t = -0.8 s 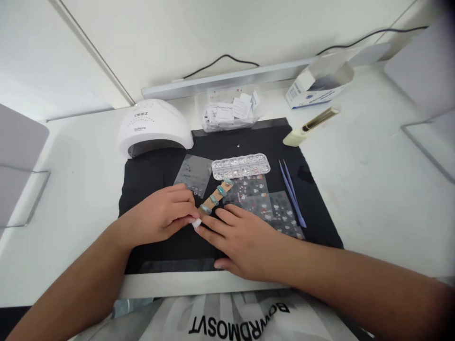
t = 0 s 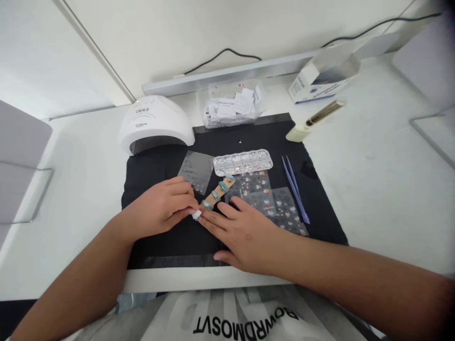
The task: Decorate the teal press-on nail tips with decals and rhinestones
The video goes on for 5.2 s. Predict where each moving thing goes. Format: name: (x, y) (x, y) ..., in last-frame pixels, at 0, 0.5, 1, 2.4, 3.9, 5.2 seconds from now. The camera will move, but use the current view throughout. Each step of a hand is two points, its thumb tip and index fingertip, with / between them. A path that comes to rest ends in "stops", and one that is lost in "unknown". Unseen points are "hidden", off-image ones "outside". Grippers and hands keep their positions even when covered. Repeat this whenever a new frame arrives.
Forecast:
small white wipe: (196, 215) (197, 215) (184, 180) (185, 177) (210, 146) hidden
left hand: (193, 207)/(197, 212) (195, 209)/(198, 214) (177, 178)/(181, 178) (180, 176)/(183, 177) (202, 144)/(203, 145) (174, 220)/(166, 212)
right hand: (212, 254)/(199, 217) (212, 253)/(199, 217) (214, 254)/(199, 218) (212, 244)/(196, 216) (233, 258)/(256, 258) unknown

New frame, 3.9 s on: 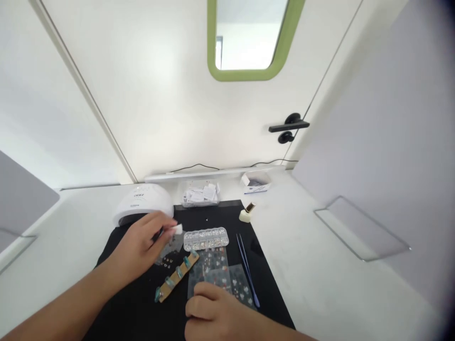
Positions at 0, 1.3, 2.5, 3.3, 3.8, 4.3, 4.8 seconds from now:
wooden stand with teal nail tips: (177, 277) (177, 277) (199, 300) (208, 306) stops
purple tweezers: (248, 270) (248, 270) (248, 270) (236, 250) (226, 234) (215, 228) (213, 226)
left hand: (172, 228)/(174, 228) (137, 302)/(132, 291) (178, 312)/(179, 303) (188, 240)/(191, 229) (192, 251)/(193, 245) (191, 251)/(192, 249) (190, 254)/(192, 250)
right hand: outside outside (252, 259)/(238, 259) unknown

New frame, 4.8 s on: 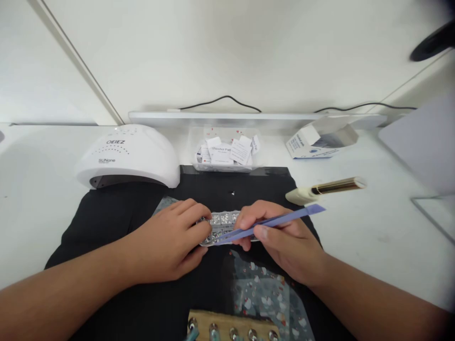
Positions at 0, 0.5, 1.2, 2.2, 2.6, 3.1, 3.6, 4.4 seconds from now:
purple tweezers: (272, 224) (260, 222) hidden hidden (249, 228) (247, 225) (251, 229) hidden
left hand: (204, 245)/(206, 237) (208, 238)/(210, 215) (205, 220)/(209, 217) (205, 246)/(206, 234) (206, 246)/(207, 235) (203, 244)/(206, 237) (203, 244)/(205, 237) (207, 244)/(205, 215)
right hand: (256, 230)/(247, 232) (255, 223)/(246, 224) (255, 201)/(250, 204) (249, 218)/(242, 222) (234, 228)/(226, 236) (230, 225)/(224, 237) (233, 226)/(226, 241) (250, 221)/(240, 220)

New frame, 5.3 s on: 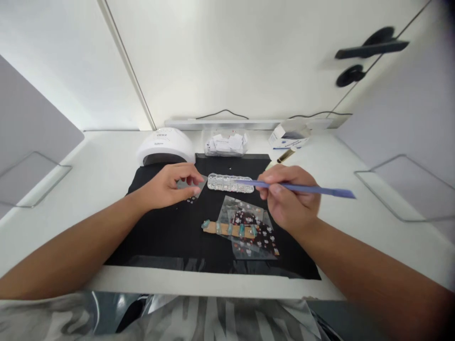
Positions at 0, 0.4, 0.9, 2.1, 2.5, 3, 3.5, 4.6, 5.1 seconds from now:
purple tweezers: (295, 188) (272, 219) (263, 226) (258, 225) (259, 226) (259, 224) (258, 204) (266, 200) (269, 198)
left hand: (201, 192)/(203, 185) (201, 234)/(214, 216) (204, 221)/(217, 212) (203, 229)/(207, 224) (203, 229)/(208, 225) (203, 229)/(208, 226) (203, 230)/(207, 225) (202, 229)/(208, 225) (199, 226)/(207, 213)
right hand: (267, 182)/(263, 182) (254, 222)/(244, 219) (242, 228)/(235, 230) (237, 226)/(230, 229) (237, 227)/(231, 231) (239, 226)/(232, 228) (248, 209)/(239, 204) (250, 205)/(243, 199) (252, 201)/(246, 196)

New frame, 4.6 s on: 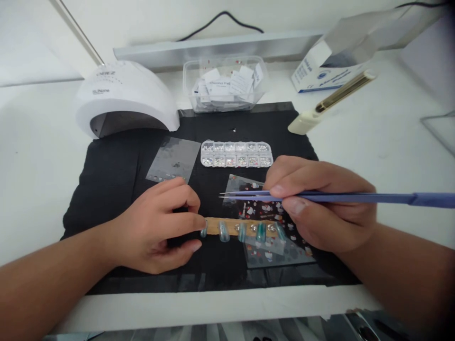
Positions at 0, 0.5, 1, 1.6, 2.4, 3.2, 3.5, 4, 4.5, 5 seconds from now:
purple tweezers: (337, 198) (342, 190) hidden (282, 112) (270, 132) (265, 138) (264, 139) (268, 136) (276, 120) (290, 126)
left hand: (195, 235)/(204, 230) (189, 234)/(199, 217) (170, 174)/(171, 149) (201, 162)/(207, 151) (203, 166)/(208, 156) (204, 169)/(208, 157) (204, 168)/(208, 156) (204, 168)/(207, 157) (205, 166)/(208, 153) (202, 165)/(203, 142)

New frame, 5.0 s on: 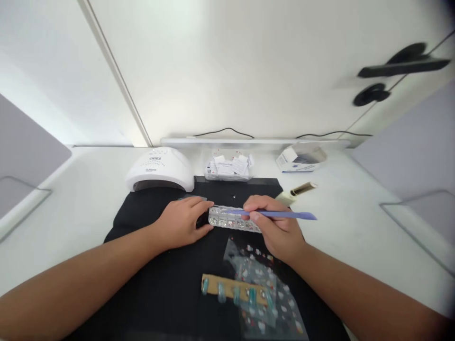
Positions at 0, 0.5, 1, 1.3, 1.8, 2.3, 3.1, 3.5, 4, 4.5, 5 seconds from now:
purple tweezers: (269, 214) (278, 219) (256, 207) (259, 211) (268, 199) (267, 201) (262, 199) (263, 214) (261, 225) (257, 245) (258, 239)
left hand: (209, 224)/(212, 205) (213, 221)/(215, 205) (213, 223)/(217, 213) (213, 224)/(217, 216) (213, 227)/(218, 212) (214, 223)/(220, 209) (214, 218)/(216, 218) (213, 211)/(219, 211) (213, 212)/(218, 212) (214, 217)/(218, 219) (213, 217)/(218, 219)
right hand: (250, 210)/(244, 211) (260, 214)/(252, 212) (243, 205)/(238, 209) (241, 208)/(235, 210) (251, 197)/(250, 194) (250, 201)/(247, 199) (248, 202)/(246, 202) (243, 218)/(237, 218) (237, 225)/(230, 229) (239, 235)/(231, 240) (237, 234)/(230, 238)

